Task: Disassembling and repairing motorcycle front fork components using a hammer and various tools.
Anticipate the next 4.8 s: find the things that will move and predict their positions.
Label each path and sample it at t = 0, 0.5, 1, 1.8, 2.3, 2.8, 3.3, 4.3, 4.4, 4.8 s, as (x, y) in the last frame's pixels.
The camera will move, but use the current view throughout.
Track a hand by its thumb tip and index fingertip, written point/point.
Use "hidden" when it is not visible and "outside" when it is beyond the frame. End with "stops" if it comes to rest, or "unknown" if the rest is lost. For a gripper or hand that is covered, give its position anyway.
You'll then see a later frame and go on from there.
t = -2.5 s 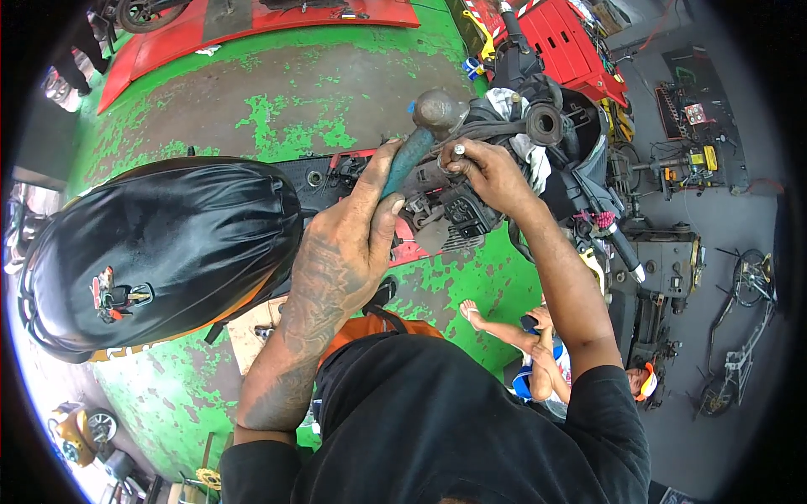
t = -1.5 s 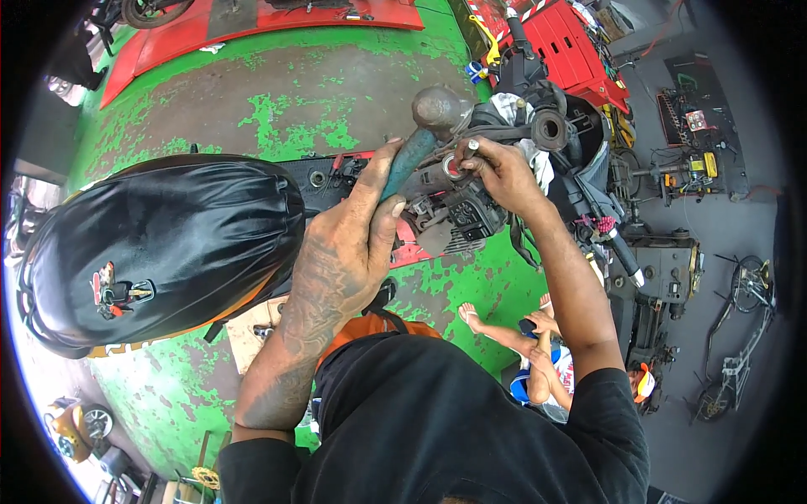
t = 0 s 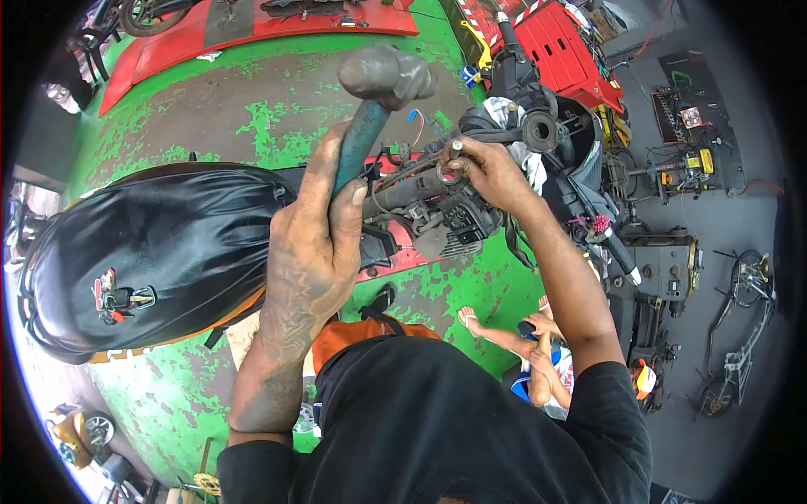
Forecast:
ball-peen hammer with teal handle: (363, 132) (383, 147) (402, 146) (281, 302) (368, 317) (387, 355) (443, 302) (516, 225) (505, 200) (490, 130)
steel socket extension rod: (454, 150) (454, 153) (453, 155) (582, 292) (512, 349) (553, 295) (585, 233) (523, 85) (513, 75) (476, 90)
steel bearing race ring: hidden hidden hidden hidden (514, 345) (558, 298) (553, 221) (523, 92) (514, 81) hidden
left hand: (358, 188)/(338, 128) (375, 196)/(364, 141) (390, 196)/(379, 138) (298, 315)/(286, 302) (375, 335)/(362, 326) (391, 365)/(382, 371) (477, 308)/(471, 314) (527, 219)/(530, 227) (520, 201)/(522, 209) (501, 129)/(493, 138)
right hand: (457, 164)/(452, 158) (457, 165)/(455, 159) (456, 164)/(455, 159) (551, 294)/(553, 285) (511, 350)/(511, 348) (558, 291)/(553, 292) (588, 223)/(583, 223) (520, 89)/(515, 84) (510, 82)/(504, 79) (475, 97)/(473, 104)

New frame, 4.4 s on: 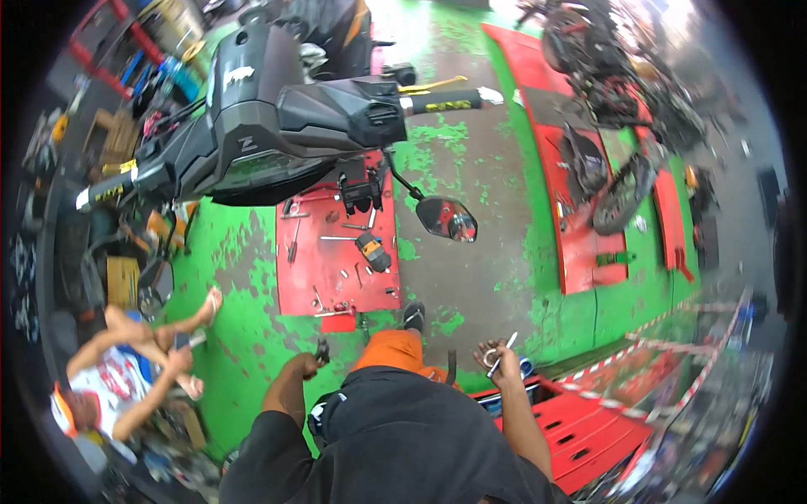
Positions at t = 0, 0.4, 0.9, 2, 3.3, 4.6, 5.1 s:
ball-peen hammer with teal handle: (320, 355) (399, 306) (440, 244) (407, 172) (395, 223) (358, 287) (342, 297)
steel socket extension rod: (502, 355) (448, 271) (485, 182) (452, 162) (459, 182) (335, 243) (337, 266)
steel bearing race ring: (492, 358) hidden hidden (447, 167) hidden (350, 241) (340, 244)
yellow and black cordless impact wrench: (373, 252) (373, 252) hidden (311, 301) (305, 277) stops
left hand: (317, 376)/(307, 379) (403, 322)/(389, 311) (429, 255)/(410, 248) (312, 320)/(310, 313) (412, 219)/(404, 213) (363, 284)/(360, 287) (347, 294)/(343, 298)
right hand: (488, 352)/(492, 342) (446, 277)/(439, 285) (453, 222)/(456, 229) (441, 157)/(440, 163) (415, 188)/(415, 198) (349, 244)/(345, 245) (338, 242)/(337, 245)

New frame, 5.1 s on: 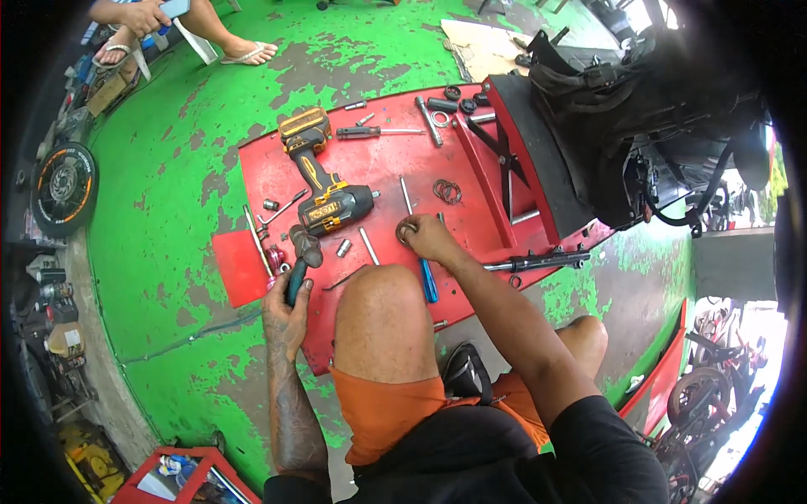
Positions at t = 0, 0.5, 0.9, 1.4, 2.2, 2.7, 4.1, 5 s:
ball-peen hammer with teal handle: (299, 272) (256, 273) (451, 209) (462, 173) (354, 224) (423, 229) (340, 313) (246, 403)
steel bearing race ring: (406, 232) (508, 193) (662, 57) (693, 43) (488, 313) hidden hidden hidden
left hand: (306, 282)/(298, 275) (273, 284)/(267, 265) (467, 222)/(472, 208) (475, 182)/(470, 187) (342, 184)/(350, 179) (415, 186)/(412, 181) unknown
right hand: (408, 228)/(403, 227) (532, 196)/(510, 188) (690, 79)/(659, 44) (711, 68)/(698, 45) (488, 278)/(485, 299) (481, 274)/(480, 274) (360, 348)/(353, 329) (232, 413)/(227, 385)

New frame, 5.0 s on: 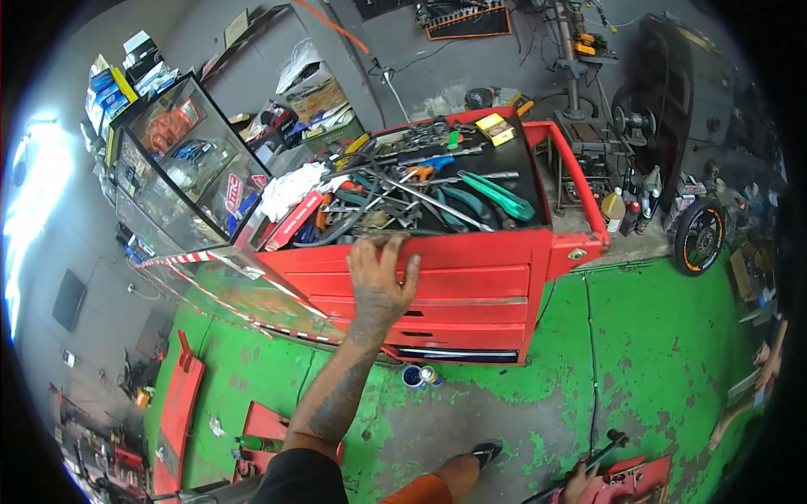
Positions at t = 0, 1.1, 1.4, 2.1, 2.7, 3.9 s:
ball-peen hammer with teal handle: (583, 469) (552, 463) (423, 424) (253, 320) (213, 315) (194, 320)
left hand: (413, 259)/(401, 237) (411, 358)/(411, 330) (308, 456)/(313, 454) (226, 414)/(225, 415) (196, 400)/(200, 406) (223, 402)/(227, 407)
right hand: (584, 462)/(591, 456) (492, 425)/(494, 420) (428, 398)/(431, 396) (253, 326)/(254, 326) (214, 323)/(213, 321) (194, 319)/(196, 319)

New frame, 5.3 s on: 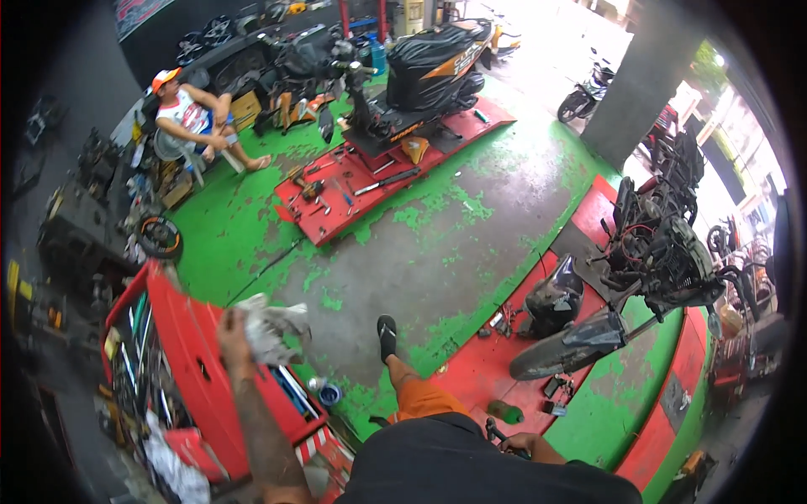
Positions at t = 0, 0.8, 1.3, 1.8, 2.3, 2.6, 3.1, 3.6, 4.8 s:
ball-peen hammer with teal handle: (501, 437) (428, 213) (409, 189) (444, 208) (443, 211) (443, 214) (448, 235) (445, 229) (437, 242)
dirty white-grey rag: (271, 329) (276, 163) (321, 127) (334, 83) (352, 88) (361, 89) (351, 93) (358, 94) (366, 89)
left hand: (233, 313)/(238, 305) (269, 177)/(276, 173) (332, 117)/(331, 115) (340, 83)/(337, 81) (353, 81)/(346, 75) (356, 88)/(352, 82) (355, 92)/(351, 84) (352, 88)/(352, 84) (362, 90)/(359, 83)
right hand: (496, 448)/(496, 449) (419, 211)/(420, 211) (413, 189)/(414, 189) (442, 206)/(443, 207) (438, 214)/(440, 214) (440, 215)/(442, 215) (446, 232)/(448, 233) (442, 227)/(444, 227) (434, 240)/(436, 240)

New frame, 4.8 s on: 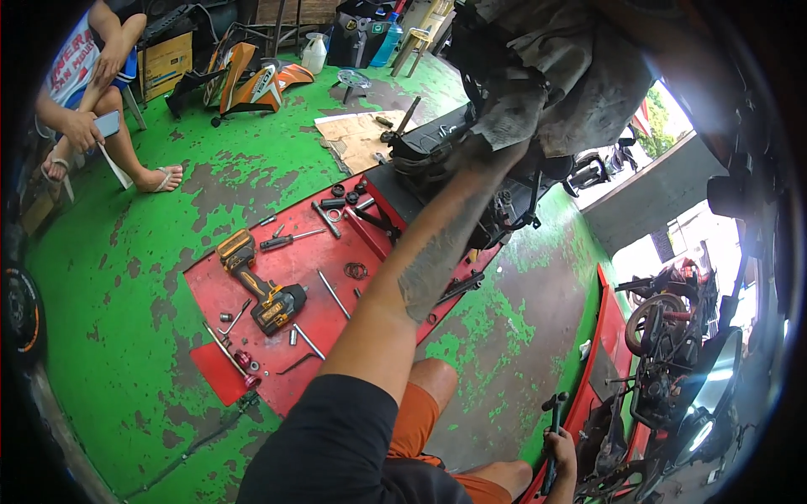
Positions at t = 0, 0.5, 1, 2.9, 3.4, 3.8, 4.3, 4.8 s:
ball-peen hammer with teal handle: (554, 438) (545, 425) (550, 429) (522, 403) (494, 424) (534, 412) (488, 371) (393, 303)
dirty white-grey rag: (508, 111) (483, 103) (501, 120) (460, 167) (443, 299) (435, 348) (439, 368) (439, 368)
left hand: (510, 112)/(510, 91) (511, 111)/(509, 87) (521, 107)/(527, 100) (475, 96)/(488, 92) (482, 294)/(483, 290) (422, 338)/(422, 337) (476, 416)/(469, 399) (402, 349)/(389, 341)
right hand: (548, 435)/(547, 432) (541, 424)/(538, 423) (544, 426)/(541, 425) (516, 402)/(513, 400) (494, 375)/(493, 374) (531, 396)/(530, 395) (487, 370)/(483, 372) (447, 353)/(436, 345)

